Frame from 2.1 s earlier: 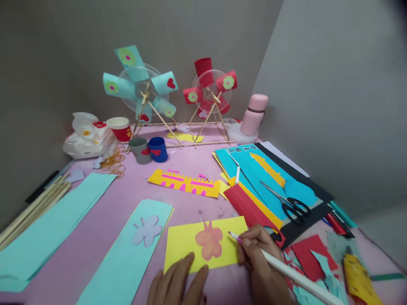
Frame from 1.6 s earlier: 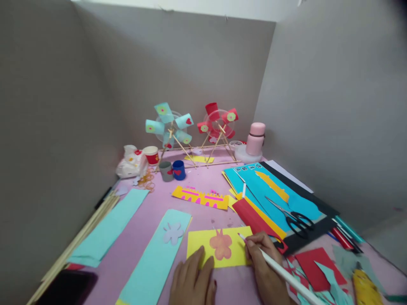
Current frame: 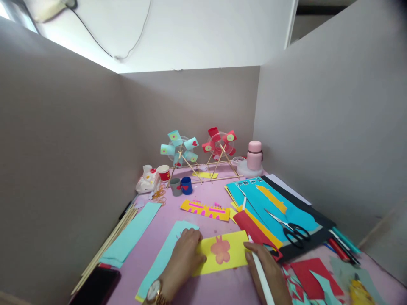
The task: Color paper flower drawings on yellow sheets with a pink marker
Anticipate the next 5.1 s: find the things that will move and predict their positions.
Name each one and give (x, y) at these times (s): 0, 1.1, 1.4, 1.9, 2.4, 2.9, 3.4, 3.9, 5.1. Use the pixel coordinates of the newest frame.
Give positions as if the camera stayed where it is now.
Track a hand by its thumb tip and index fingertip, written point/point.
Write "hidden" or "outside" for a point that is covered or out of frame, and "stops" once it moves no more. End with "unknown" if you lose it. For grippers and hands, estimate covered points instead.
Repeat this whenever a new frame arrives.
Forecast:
white marker with pink tip: (261, 273) (279, 269) (275, 271) (272, 267) (271, 267) (271, 268) (279, 269) (278, 270) (275, 271)
yellow sheet with pink drawing: (221, 252) (235, 243) (232, 246) (231, 251) (230, 256) (230, 257) (236, 251) (236, 250) (232, 250)
lilac butterfly-shaped paper template: (182, 243) (182, 243) (182, 243) (171, 235) (170, 240) (190, 302) stops
light teal paper strip: (165, 256) (174, 260) (176, 255) (165, 249) (162, 261) (210, 286) stops
light teal paper strip: hidden hidden hidden hidden hidden (165, 260) (171, 255) (187, 282) (186, 267)
left hand: (207, 247)/(204, 239) (168, 268)/(165, 244) (168, 281)/(168, 249) (155, 268)/(151, 239) (149, 266)/(147, 240) (154, 273)/(152, 244) (157, 281)/(161, 247) (130, 253)/(136, 239) (176, 239)/(177, 237)
right hand: (247, 253)/(243, 248) (260, 246)/(265, 243) (255, 247)/(259, 242) (253, 250)/(258, 246) (252, 251)/(256, 248) (255, 250)/(256, 248) (260, 247)/(263, 243) (258, 249)/(262, 245) (258, 244)/(258, 244)

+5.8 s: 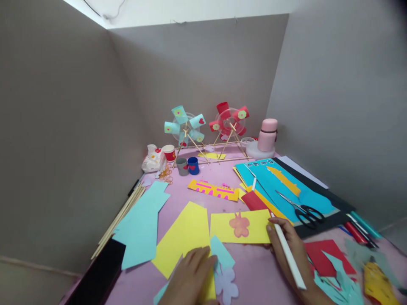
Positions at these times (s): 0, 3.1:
plain yellow paper strip: (202, 267) (208, 256)
left hand: (213, 294)/(213, 254) (134, 259)/(125, 246)

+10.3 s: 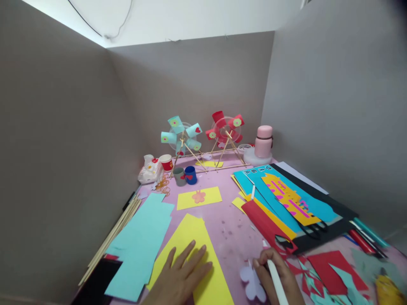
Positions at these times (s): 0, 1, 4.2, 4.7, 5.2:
white marker with pink tip: (275, 278) (278, 272) outside outside outside
lilac butterfly-shaped paper template: (253, 280) (256, 278) outside hidden hidden
plain yellow paper strip: (211, 273) (217, 271) outside outside outside
plain yellow paper strip: hidden (199, 225) (204, 239) stops
left hand: (183, 297)/(210, 265) (199, 272)/(221, 243) unknown
right hand: (252, 259)/(262, 268) (257, 256)/(265, 265) outside outside outside

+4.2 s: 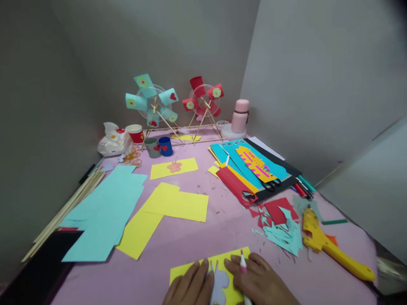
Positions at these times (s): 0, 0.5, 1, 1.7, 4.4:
white marker with pink tip: (245, 280) (253, 282) (244, 267) (219, 208) (212, 210)
lilac butterfly-shaped paper template: (219, 286) hidden hidden (194, 221) (197, 211)
plain yellow paper strip: (210, 280) (210, 286) (215, 280) (198, 223) (193, 210)
plain yellow paper strip: (176, 204) (176, 204) (176, 204) (175, 203) (152, 182)
right hand: (234, 293)/(225, 277) (242, 274)/(237, 263) (244, 271)/(238, 259) (217, 209)/(216, 201) (202, 220)/(199, 217)

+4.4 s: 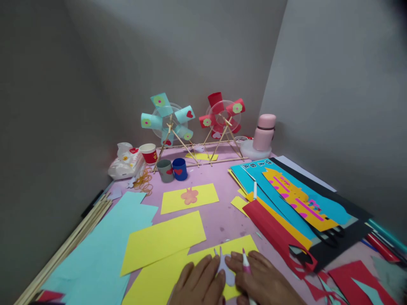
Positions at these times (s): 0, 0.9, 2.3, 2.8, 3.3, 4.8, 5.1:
white marker with pink tip: (247, 271) (247, 287) (258, 293) (316, 288) (263, 294) (305, 269) (262, 246)
plain yellow paper strip: (219, 267) (219, 270) (216, 275) (224, 270) (222, 270) (223, 274) (223, 274)
right hand: (233, 288)/(230, 282) (244, 286)/(225, 277) (246, 290)/(231, 276) (283, 255)/(278, 254) (248, 284)/(231, 263) (254, 251)/(246, 254) (234, 243)/(237, 250)

